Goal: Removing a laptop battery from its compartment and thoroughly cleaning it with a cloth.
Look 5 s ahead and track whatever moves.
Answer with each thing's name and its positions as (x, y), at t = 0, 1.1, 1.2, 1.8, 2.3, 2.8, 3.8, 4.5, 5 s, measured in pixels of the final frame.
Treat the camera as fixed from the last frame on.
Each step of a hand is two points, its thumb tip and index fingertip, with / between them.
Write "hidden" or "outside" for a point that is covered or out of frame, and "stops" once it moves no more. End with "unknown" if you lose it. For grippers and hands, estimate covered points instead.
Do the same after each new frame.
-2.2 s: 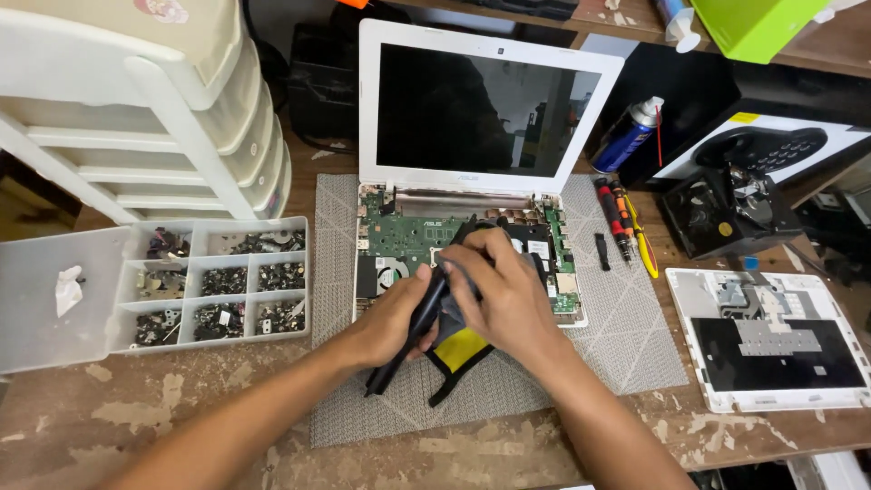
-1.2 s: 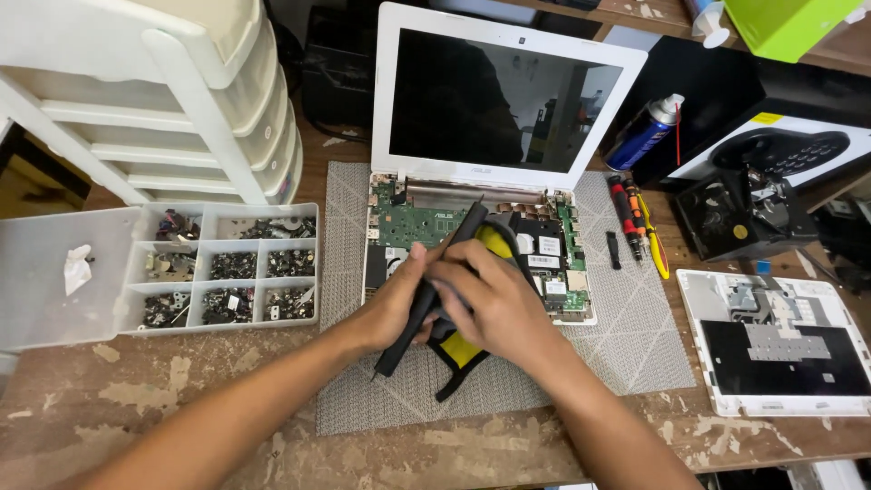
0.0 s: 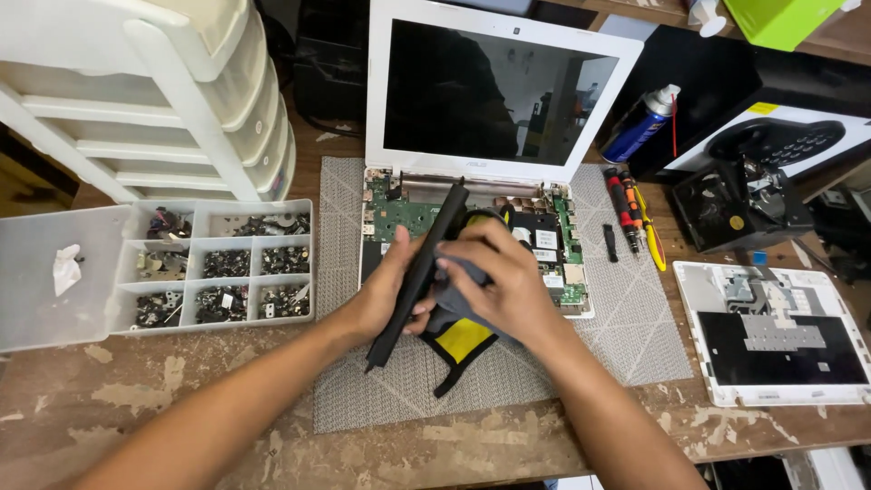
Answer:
long black laptop battery: (416, 275) (424, 273) (422, 271) (408, 255) (376, 239) (381, 258) (422, 302) (417, 310) (415, 317)
gray and yellow cloth: (465, 302) (460, 308) (458, 309) (472, 278) (470, 272) (468, 279) (466, 317) stops
left hand: (399, 227)/(453, 253) (425, 235)/(445, 215) (415, 237)/(440, 230) (384, 214)/(412, 231) (340, 201)/(381, 210) (340, 208)/(406, 224) (416, 259)/(452, 312) (428, 264)/(446, 323) (433, 275)/(444, 332)
right hand: (444, 260)/(437, 253) (439, 272)/(429, 266) (433, 279)/(420, 275) (411, 343)/(420, 352) (423, 350)/(433, 357) (406, 318)/(404, 324) (475, 248)/(472, 243) (469, 254)/(463, 248) (478, 240)/(469, 232)

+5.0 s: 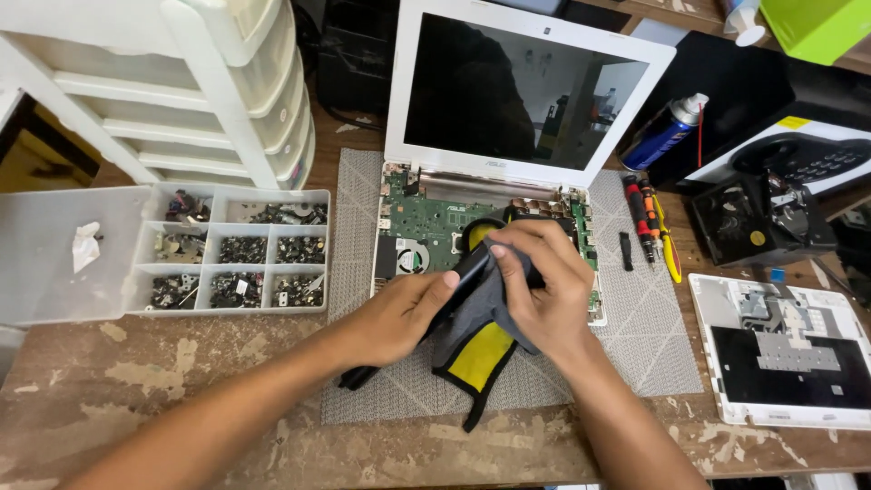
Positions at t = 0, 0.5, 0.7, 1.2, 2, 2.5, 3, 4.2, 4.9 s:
long black laptop battery: (430, 314) (432, 316) (431, 316) (411, 294) (393, 281) (418, 309) (419, 321) (418, 316) (408, 314)
gray and yellow cloth: (482, 316) (485, 314) (486, 314) (471, 326) (464, 324) (464, 329) (467, 331) (480, 325) (470, 327)
left hand: (451, 273)/(458, 331) (451, 278)/(454, 332) (446, 275)/(452, 331) (420, 236)/(465, 266) (382, 208)/(397, 243) (433, 239)/(459, 261) (441, 250)/(469, 275) (459, 257)/(463, 287) (419, 240)/(426, 247)
right hand: (499, 241)/(490, 232) (501, 245)/(486, 238) (501, 244)/(487, 237) (424, 297)/(421, 298) (445, 309)/(445, 311) (450, 285)/(445, 287) (459, 279)/(456, 281) (483, 279)/(487, 269) (469, 263)/(474, 261)

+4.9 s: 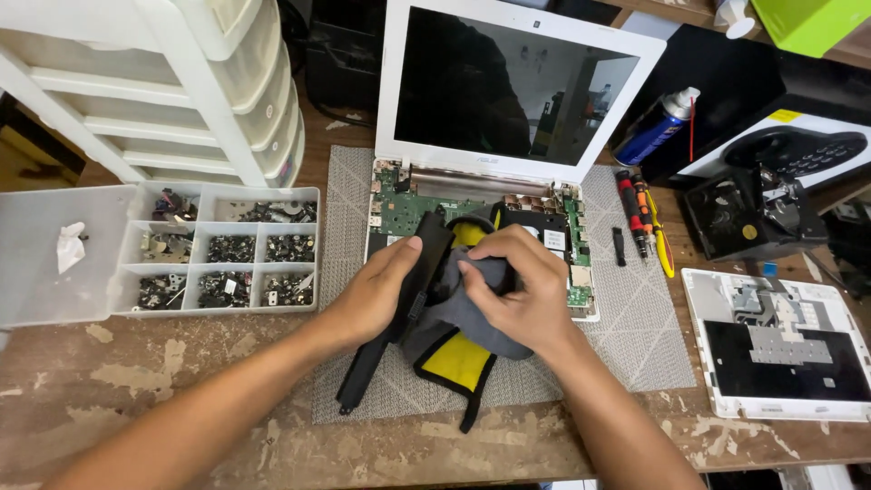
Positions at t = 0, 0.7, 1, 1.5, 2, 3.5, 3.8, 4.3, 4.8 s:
long black laptop battery: (400, 310) (417, 309) (406, 282) (387, 270) (382, 269) (393, 295) (404, 319) (404, 325) (398, 314)
gray and yellow cloth: (463, 323) (468, 333) (458, 331) (447, 334) (450, 328) (444, 333) (448, 336) (456, 327) (453, 339)
left hand: (411, 235)/(419, 242) (428, 249)/(419, 231) (384, 225)/(406, 217) (358, 205)/(371, 197) (354, 209)/(389, 211) (388, 230)/(429, 234) (422, 254)/(458, 225) (438, 269)/(462, 236) (420, 239)/(464, 236)
right hand: (461, 259)/(466, 257) (461, 268)/(468, 266) (432, 273)/(435, 264) (404, 334)/(401, 331) (402, 316)/(399, 307) (403, 316)/(399, 313) (432, 278)/(426, 271) (464, 243)/(462, 238) (391, 318)/(388, 317)

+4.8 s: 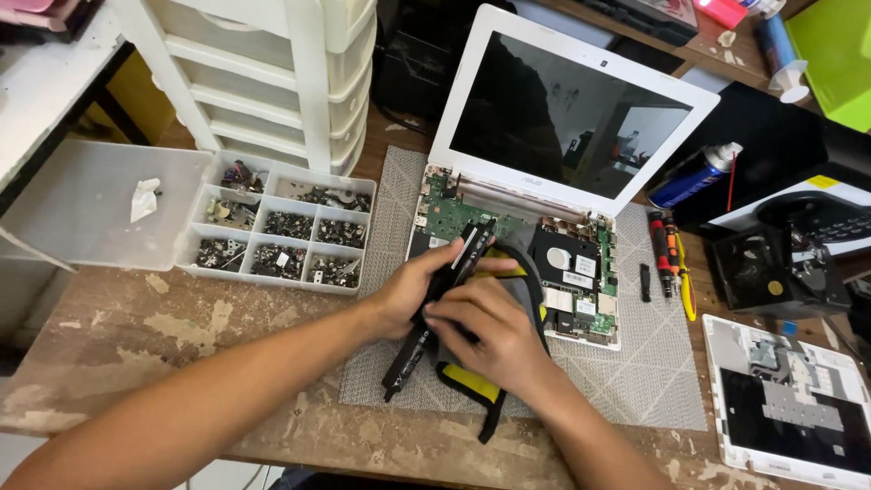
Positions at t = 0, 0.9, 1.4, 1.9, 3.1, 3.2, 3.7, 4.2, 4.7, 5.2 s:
long black laptop battery: (433, 310) (436, 323) (436, 321) (436, 321) (438, 281) (451, 306) (456, 330) (456, 329) (438, 325) (423, 314)
gray and yellow cloth: (487, 340) (487, 335) (489, 335) (490, 334) (501, 327) (491, 338) (508, 338) stops
left hand: (467, 242)/(505, 246) (484, 263)/(508, 252) (484, 261)/(504, 253) (488, 250)/(496, 257) (423, 202)/(483, 205) (463, 227)/(518, 236) (480, 270)/(514, 271) (507, 279)/(506, 304) (504, 275)/(491, 285) (491, 281)/(483, 286)
right hand: (430, 313)/(428, 310) (503, 248)/(505, 244) (503, 249)/(505, 245) (496, 252)/(496, 249) (433, 326)/(435, 327) (450, 311)/(452, 305) (525, 249)/(524, 246) (515, 249)/(515, 243) (521, 256)/(521, 246) (506, 261)/(512, 258)

